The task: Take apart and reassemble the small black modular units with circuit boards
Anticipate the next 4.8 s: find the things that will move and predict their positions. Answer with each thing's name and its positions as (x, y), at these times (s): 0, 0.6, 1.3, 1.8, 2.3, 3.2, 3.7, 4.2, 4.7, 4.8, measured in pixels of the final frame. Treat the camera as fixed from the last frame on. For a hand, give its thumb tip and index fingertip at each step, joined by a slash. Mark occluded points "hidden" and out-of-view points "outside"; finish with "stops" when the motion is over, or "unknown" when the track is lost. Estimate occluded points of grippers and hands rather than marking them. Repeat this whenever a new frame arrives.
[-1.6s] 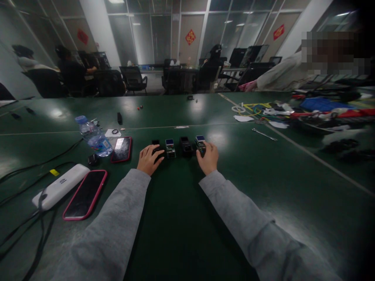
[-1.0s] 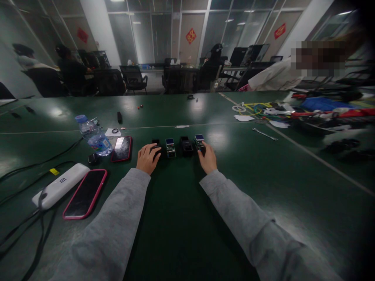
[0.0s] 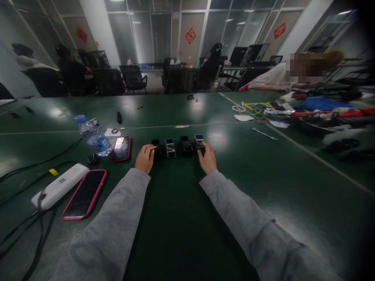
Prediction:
left hand: (153, 151)/(156, 147) (153, 150)/(156, 148) (153, 150)/(156, 147) (155, 152)/(157, 148) (161, 156)/(157, 153) (162, 157)/(159, 154) (160, 158)/(159, 154) stops

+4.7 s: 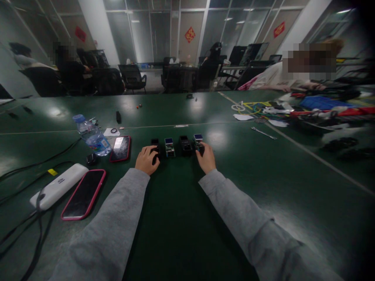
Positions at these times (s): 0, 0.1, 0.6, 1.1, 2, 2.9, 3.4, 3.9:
right hand: (198, 151)/(201, 143) (198, 152)/(200, 144) (200, 149)/(203, 143) (203, 148)/(204, 145) (203, 146)/(205, 143) (202, 147)/(205, 142) (202, 149)/(198, 143) (197, 150)/(194, 143)

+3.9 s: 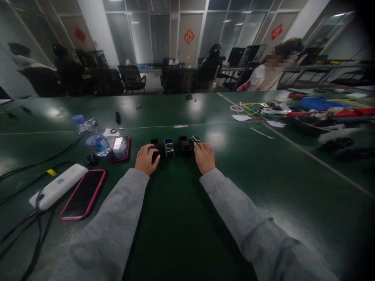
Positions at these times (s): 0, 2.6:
right hand: (196, 150)/(193, 143) (207, 155)/(209, 144)

